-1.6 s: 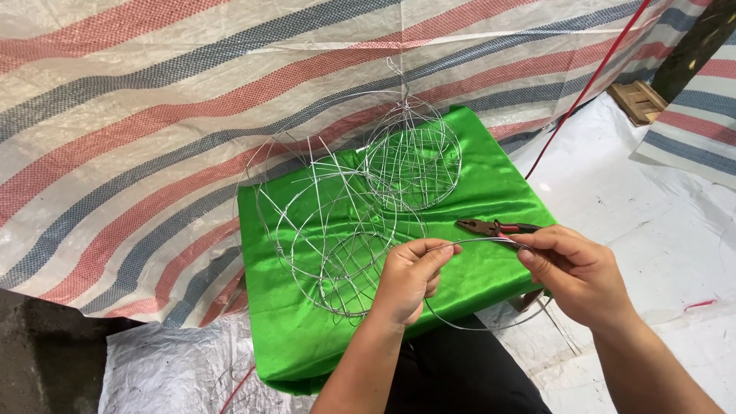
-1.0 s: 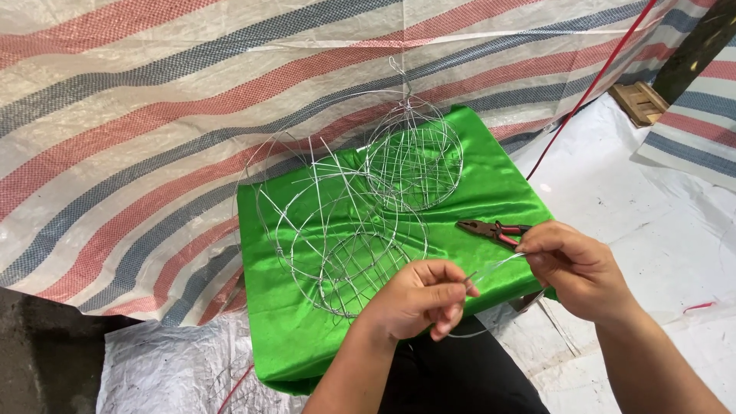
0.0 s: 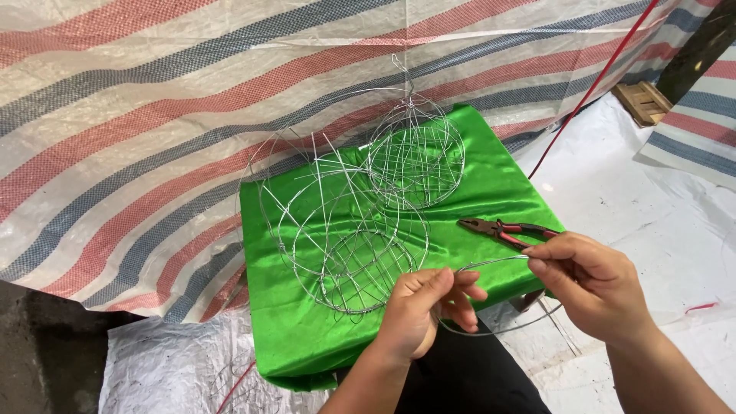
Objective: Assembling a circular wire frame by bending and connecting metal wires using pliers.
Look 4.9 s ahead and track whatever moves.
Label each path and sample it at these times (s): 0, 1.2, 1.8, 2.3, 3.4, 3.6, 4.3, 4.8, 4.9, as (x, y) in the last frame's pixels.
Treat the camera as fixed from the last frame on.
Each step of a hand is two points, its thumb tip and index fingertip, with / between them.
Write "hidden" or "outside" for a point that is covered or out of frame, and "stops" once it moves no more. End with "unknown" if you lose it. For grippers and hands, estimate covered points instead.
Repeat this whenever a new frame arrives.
silver wire ring: (501, 296) (523, 253) (517, 252) (518, 241) (492, 295) (487, 303) (473, 302) (492, 312) (497, 299)
left hand: (452, 272)/(476, 282) (464, 275)/(476, 278) (465, 292)/(451, 303) (462, 282)/(469, 297) (487, 293)/(458, 310) (481, 298)/(453, 312) (475, 274)/(451, 296) (492, 295)/(475, 299) (495, 292)/(478, 294)
right hand: (536, 268)/(531, 259) (477, 305)/(476, 301) (478, 315)/(474, 315) (494, 298)/(488, 295) (503, 284)/(510, 298) (496, 287)/(504, 304) (504, 273)/(488, 262) (516, 303)/(512, 309) (519, 307)/(512, 288)

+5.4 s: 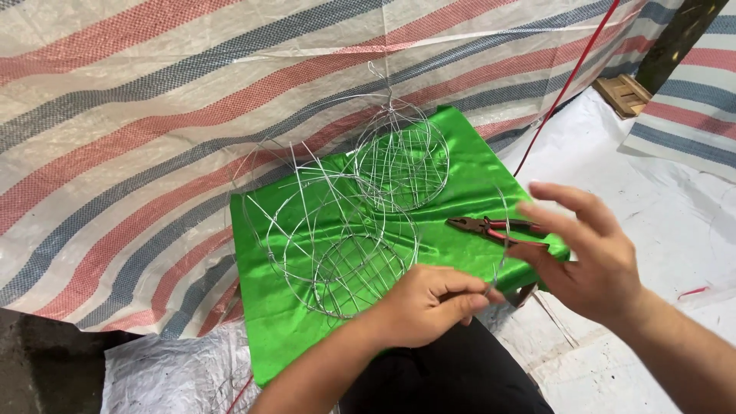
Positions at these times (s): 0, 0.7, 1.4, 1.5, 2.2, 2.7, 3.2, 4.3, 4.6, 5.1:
silver wire ring: (489, 247) (487, 279) (462, 255) (455, 248) (440, 202) (451, 202) (465, 199) (465, 221) (468, 215) (449, 217)
red and black pliers: (490, 228) (490, 228) (484, 229) (486, 231) (570, 267) (567, 273) (564, 274) (510, 267) (561, 258) (552, 235)
left hand: (486, 300)/(499, 299) (475, 278)/(471, 246) (420, 257)/(434, 258) (420, 257)/(433, 259) (484, 262)/(481, 261) (485, 254)/(490, 252) (479, 252)/(488, 254) (478, 274)/(484, 273) (498, 255)/(499, 242) (502, 259)/(493, 255)
right hand: (514, 251)/(524, 218) (516, 245)/(509, 248) (488, 244)/(486, 220) (488, 245)/(484, 223) (561, 284)/(543, 253) (564, 289)/(549, 266) (564, 291)/(556, 270) (487, 268)/(481, 245) (523, 269)/(518, 244) (508, 244)/(518, 230)

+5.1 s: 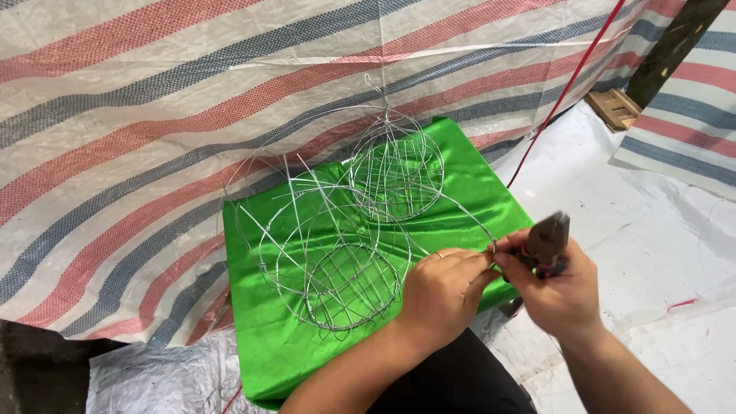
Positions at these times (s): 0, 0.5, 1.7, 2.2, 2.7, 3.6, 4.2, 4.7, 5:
silver wire ring: (443, 230) (462, 284) (433, 290) (460, 317) (471, 337) (482, 325) (466, 303) (433, 296) (403, 336)
red and black pliers: (545, 251) (551, 252) (518, 292) (580, 355) (574, 277) (520, 318) (491, 244) (468, 243) (459, 249)
left hand: (495, 274)/(487, 270) (470, 261)/(482, 257) (438, 265)/(459, 253) (464, 291)/(483, 292) (466, 279)/(472, 277) (474, 309)/(484, 302) (401, 261)/(424, 259) (378, 301)/(398, 283) (371, 299)/(378, 281)
right hand: (501, 259)/(512, 245) (514, 269)/(515, 253) (516, 314)/(505, 289) (573, 374)/(535, 372) (577, 289)/(560, 248) (526, 332)/(511, 304) (491, 258)/(478, 238) (469, 261)/(456, 225) (526, 272)/(493, 263)

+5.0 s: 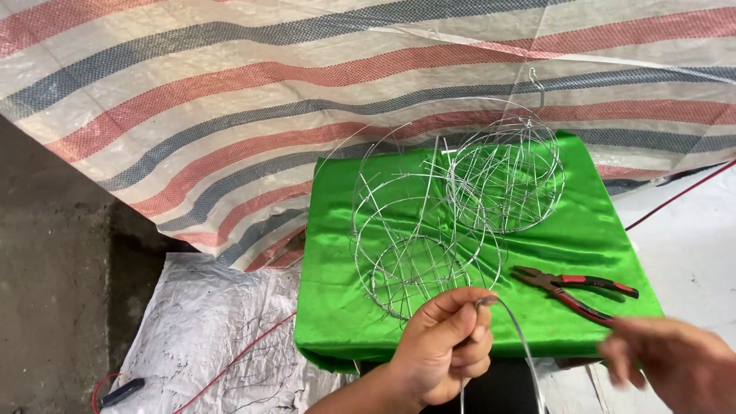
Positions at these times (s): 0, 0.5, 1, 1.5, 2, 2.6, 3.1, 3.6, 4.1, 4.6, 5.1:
silver wire ring: (501, 362) (682, 276) (431, 178) (425, 186) (421, 183) (424, 188) (448, 88) (621, 248) (487, 247) (484, 231) (479, 226)
left hand: (474, 310)/(488, 295) (397, 306)/(373, 252) (343, 206)/(355, 150) (376, 185)/(369, 148) (367, 187)/(368, 147) (360, 198)/(355, 146) (417, 270)/(370, 215) (390, 251)/(387, 192) (392, 248)/(388, 214) (411, 287)/(388, 212) (401, 272)/(389, 213)
right hand: (664, 347)/(619, 320) (678, 259)/(632, 220) (476, 143)/(471, 151) (470, 157)/(464, 142) (471, 143)/(471, 142) (472, 146)/(489, 161) (553, 55)/(543, 69) (568, 260)/(551, 267) (424, 289)/(429, 267) (442, 282)/(436, 263) (443, 278)/(445, 258)

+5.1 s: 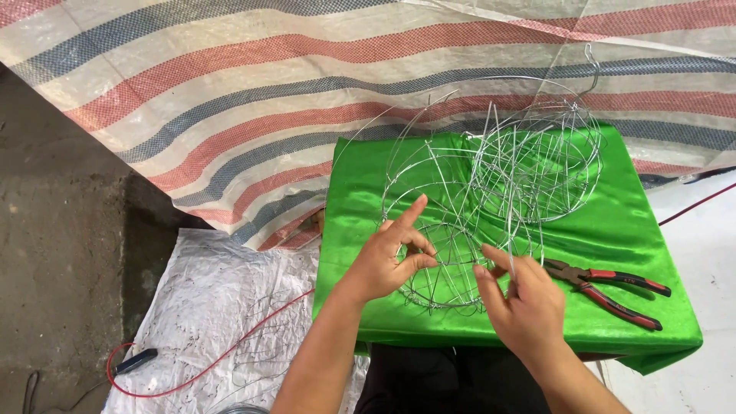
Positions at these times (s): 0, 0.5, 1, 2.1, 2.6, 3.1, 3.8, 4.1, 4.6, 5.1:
silver wire ring: (523, 219) (522, 241) (531, 239) (670, 206) (640, 237) (609, 332) (534, 370) (546, 377) (550, 372) (628, 349)
left hand: (436, 263)/(428, 201) (423, 253)/(433, 219) (424, 251)/(430, 225) (426, 242)/(415, 199) (414, 254)/(394, 228) (464, 271)/(445, 238) (458, 270)/(446, 253) (450, 266)/(451, 247) (450, 250)/(457, 236) (436, 236)/(439, 213)
right hand: (481, 271)/(484, 251) (448, 277)/(453, 263) (464, 279)/(464, 262) outside (721, 248)/(713, 236) (479, 299)/(471, 283) (450, 293)/(446, 288) (454, 297)/(449, 291) (456, 284)/(457, 264) (486, 285)/(473, 261)

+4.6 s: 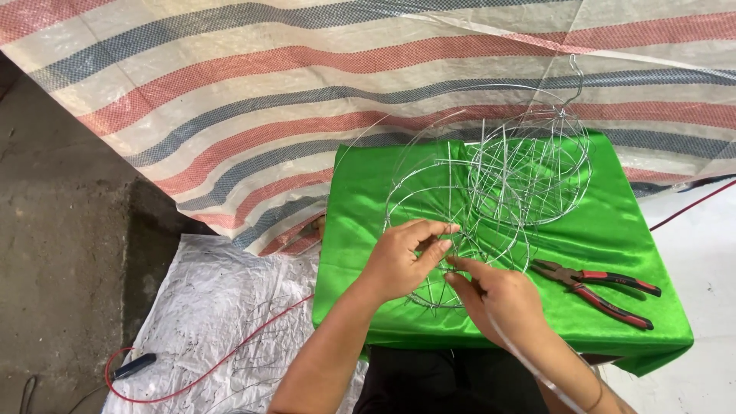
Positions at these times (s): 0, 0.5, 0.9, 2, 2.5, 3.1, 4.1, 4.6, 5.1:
silver wire ring: (543, 362) (616, 337) (644, 238) (373, 278) (375, 247) (341, 248) (351, 258) (365, 262) (375, 206)
unfinished open wire cage frame: (455, 220) (453, 223) (456, 225) (453, 228) (442, 224) (439, 222) (434, 237) (447, 232) (452, 230)
left hand: (446, 243)/(453, 231) (432, 230)/(436, 209) (398, 249)/(397, 229) (317, 287)/(334, 263) (318, 256)/(338, 238) (271, 253)/(301, 235) (299, 208)/(326, 204) (311, 212)/(335, 212) (306, 181)/(328, 174)
right hand: (452, 278)/(454, 260) (481, 279)/(468, 257) (642, 251)/(621, 242) (557, 239)/(532, 225) (500, 214)/(482, 190) (536, 187)/(515, 184) (448, 195)/(438, 226) (450, 207)/(425, 211) (451, 217)/(429, 220)

